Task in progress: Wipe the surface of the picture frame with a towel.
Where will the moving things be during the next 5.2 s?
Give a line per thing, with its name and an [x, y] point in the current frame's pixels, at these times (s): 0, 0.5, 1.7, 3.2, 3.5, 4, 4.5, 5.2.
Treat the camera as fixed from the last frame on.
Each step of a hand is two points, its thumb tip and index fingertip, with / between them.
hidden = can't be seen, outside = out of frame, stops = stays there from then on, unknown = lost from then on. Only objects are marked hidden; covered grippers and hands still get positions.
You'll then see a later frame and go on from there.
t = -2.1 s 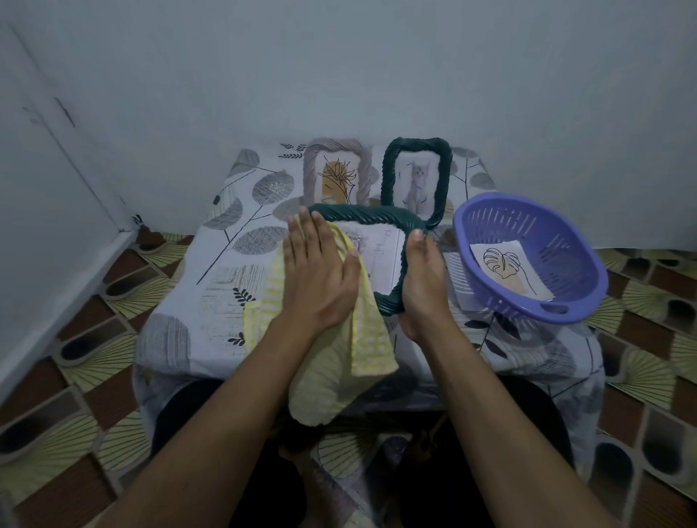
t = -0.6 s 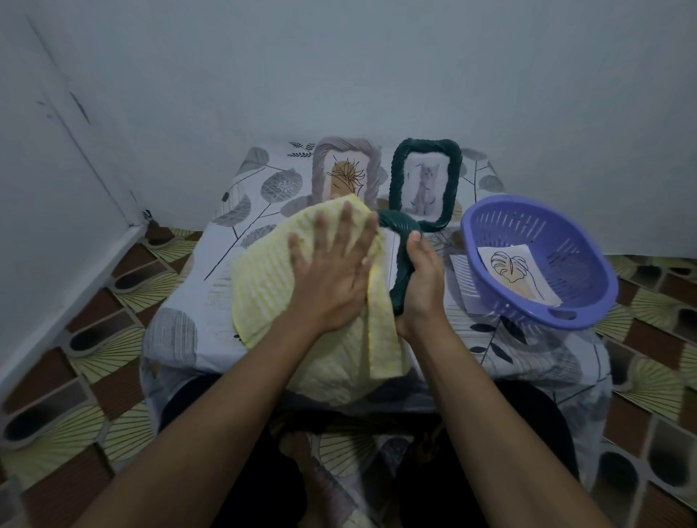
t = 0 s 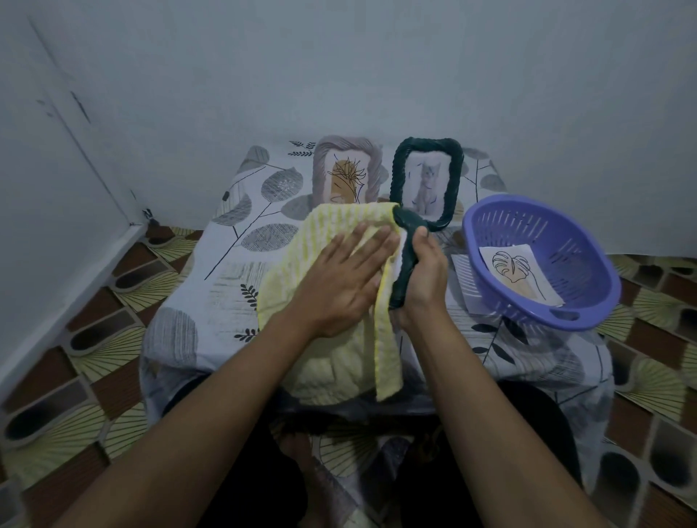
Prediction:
yellow striped towel: [329, 305] [301, 319] [250, 291] [244, 280] stops
green picture frame with rose drawing: [396, 256] [395, 262] [362, 268] [356, 267] [356, 269] [358, 267] [357, 258] [372, 261]
left hand: [377, 273]/[388, 236] [300, 298]/[304, 276] [270, 288]/[255, 269] [340, 293]/[321, 277] [356, 291]/[320, 261] [349, 279]/[331, 265] [337, 263]/[325, 276] [331, 288]/[343, 283]
right hand: [416, 231]/[395, 226] [455, 247]/[441, 247] [415, 257]/[400, 251] [379, 283]/[383, 263] [373, 284]/[379, 267] [373, 284]/[380, 266] [393, 258]/[384, 255] [374, 276]/[357, 278]

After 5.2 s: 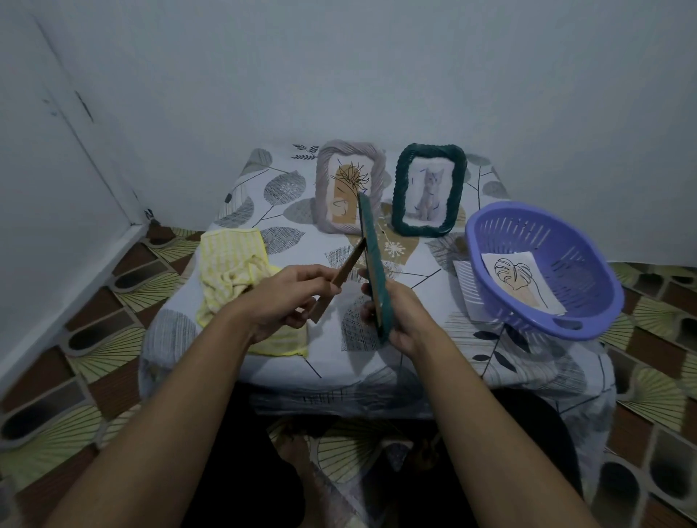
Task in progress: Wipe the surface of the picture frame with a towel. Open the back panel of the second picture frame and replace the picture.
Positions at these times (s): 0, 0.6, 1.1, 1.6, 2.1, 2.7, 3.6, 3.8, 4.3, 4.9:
green picture frame with rose drawing: [375, 267] [341, 256] [302, 213] [275, 186] [268, 179] stops
grey picture frame: [348, 186] [348, 186] [348, 186] [348, 186] [348, 186] [348, 186] [348, 184] [351, 186] [350, 186] [367, 207]
print of spiky plant on ochre shape: [348, 188] [348, 188] [348, 188] [348, 188] [348, 188] [348, 188] [347, 187] [350, 189] [349, 189] [367, 209]
left hand: [334, 293]/[346, 288] [304, 261]/[307, 272] [263, 188]/[286, 193] [241, 163]/[266, 169] [236, 159]/[265, 167] [234, 166]/[262, 175] [314, 215]/[308, 196] [331, 223]/[313, 193] [332, 219]/[320, 198] [330, 222]/[324, 204]
right hand: [376, 281]/[359, 283] [373, 248]/[373, 235] [333, 214]/[344, 193] [301, 209]/[306, 169] [288, 204]/[301, 165] [283, 204]/[303, 170] [350, 209]/[350, 201] [360, 223]/[375, 204] [352, 224]/[366, 201] [380, 257]/[378, 234]

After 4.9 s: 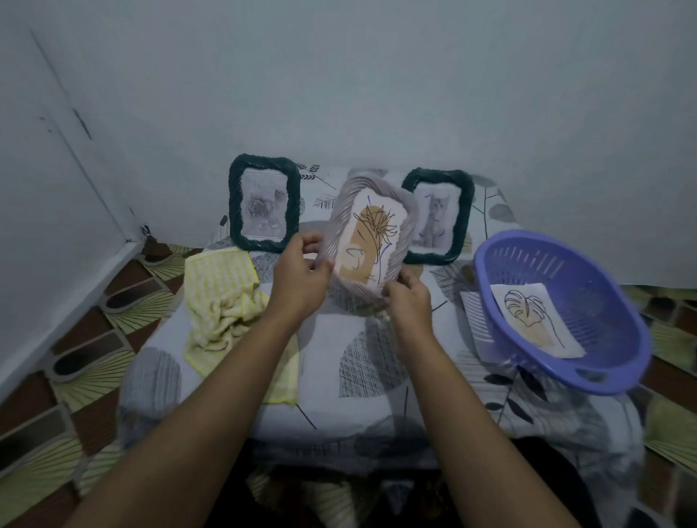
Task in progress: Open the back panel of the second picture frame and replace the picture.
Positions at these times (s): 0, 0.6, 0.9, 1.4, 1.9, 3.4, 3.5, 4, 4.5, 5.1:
grey picture frame: [368, 237] [371, 262] [387, 276] [371, 297] [375, 304] [367, 336] [365, 335] [366, 336] [367, 335] [372, 335]
brown cardboard back panel: hidden hidden [385, 270] [369, 299] [374, 306] [368, 338] stops
left hand: [329, 255]/[322, 235] [350, 297]/[350, 268] [378, 325]/[373, 302] [324, 283]/[335, 296] [360, 305]/[352, 304] [350, 304]/[340, 282] [346, 294]/[339, 283] [351, 283]/[344, 292] [356, 301]/[337, 286] [366, 334]/[329, 293]
right hand: [382, 293]/[380, 267] [385, 262]/[378, 267] [395, 274]/[386, 284] [418, 285]/[409, 310] [392, 302]/[415, 292] [380, 339]/[383, 303] [380, 338]/[383, 303] [380, 337]/[383, 303] [379, 338]/[383, 303] [392, 313]/[397, 296]

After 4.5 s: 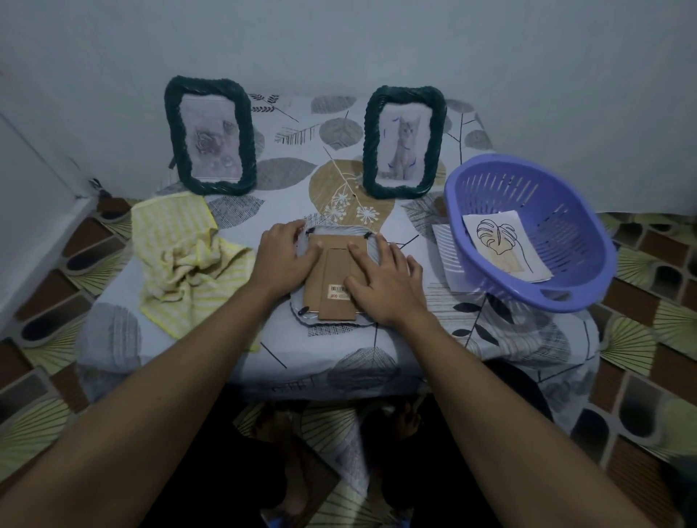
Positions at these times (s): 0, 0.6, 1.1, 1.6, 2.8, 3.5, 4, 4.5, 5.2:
grey picture frame: [338, 275] [334, 278] [329, 276] [330, 276] [332, 290] [331, 293] [333, 285] stops
left hand: [322, 241]/[302, 227] [334, 274]/[294, 235] [333, 273]/[294, 236] [332, 273]/[293, 235] [319, 330]/[308, 306] [318, 332]/[313, 322] [323, 271]/[287, 237] [323, 272]/[291, 242] [324, 272]/[292, 242]
right hand: [348, 276]/[352, 241] [361, 250]/[366, 233] [365, 229]/[373, 233] [378, 232]/[376, 229] [351, 277]/[350, 253] [351, 278]/[349, 252] [352, 277]/[350, 251] [364, 277]/[370, 235] [367, 303]/[382, 267]

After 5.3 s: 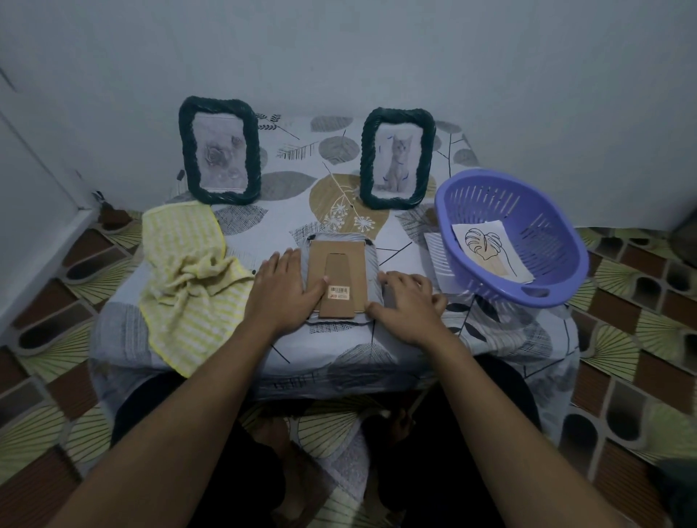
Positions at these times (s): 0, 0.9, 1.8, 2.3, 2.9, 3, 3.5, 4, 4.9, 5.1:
grey picture frame: [340, 279] [341, 279] [363, 278] [350, 282] [350, 282] [350, 282] [350, 282] [350, 282] [360, 273] [363, 274]
brown cardboard back panel: [337, 279] [337, 279] [357, 278] [355, 271] [338, 250] [325, 253] [277, 274] [280, 276] [265, 277] [265, 277]
print of spiky plant on ochre shape: hidden hidden hidden hidden [339, 289] [339, 289] [339, 289] [339, 289] [363, 270] [367, 265]
left hand: [324, 275]/[294, 247] [328, 277]/[301, 258] [346, 273]/[326, 267] [337, 264]/[332, 271] [321, 250]/[315, 252] [313, 257]/[300, 257] [262, 277]/[245, 265] [268, 280]/[260, 256] [352, 267]/[331, 242] [349, 259]/[340, 235]
right hand: [367, 302]/[378, 274] [370, 290]/[367, 274] [392, 280]/[383, 276] [383, 268]/[377, 266] [361, 259]/[361, 246] [345, 262]/[347, 249] [299, 284]/[299, 270] [312, 274]/[303, 266] [383, 279]/[386, 259] [382, 278]/[386, 260]

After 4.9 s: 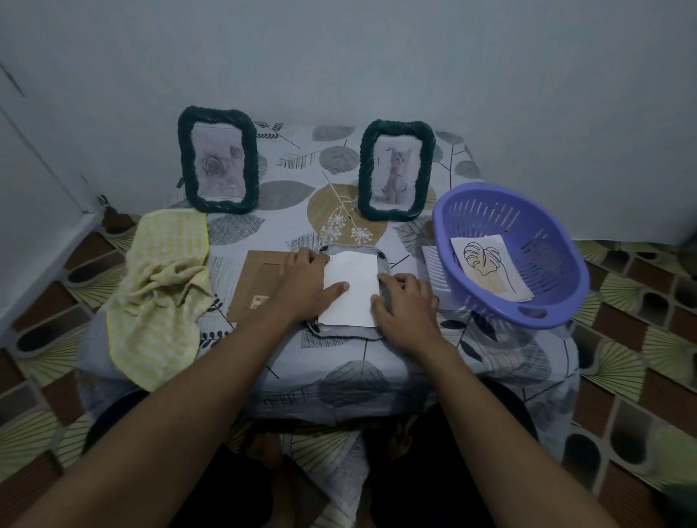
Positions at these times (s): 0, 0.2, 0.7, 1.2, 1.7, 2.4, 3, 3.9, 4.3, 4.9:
print of spiky plant on ochre shape: [351, 288] [355, 284] [377, 260] [425, 260] [456, 279] [443, 284] stops
print of monstera leaf: [490, 267] [490, 267] [490, 267] [490, 267] [490, 267] [482, 250] [478, 255] [445, 220] [346, 243] [350, 285]
left hand: [346, 279]/[327, 253] [343, 272]/[335, 248] [344, 243]/[338, 207] [378, 251]/[380, 231] [426, 263]/[420, 254] [426, 235]/[433, 251] [441, 253]/[436, 257] [410, 258]/[408, 252] [348, 271]/[358, 266] [329, 282]/[323, 275]
right hand: [377, 293]/[382, 273] [377, 293]/[381, 273] [417, 275]/[407, 254] [454, 275]/[452, 262] [455, 271]/[449, 263] [480, 272]/[464, 268] [479, 282]/[482, 277] [467, 230]/[465, 238] [364, 249]/[371, 254] [368, 291]/[382, 286]

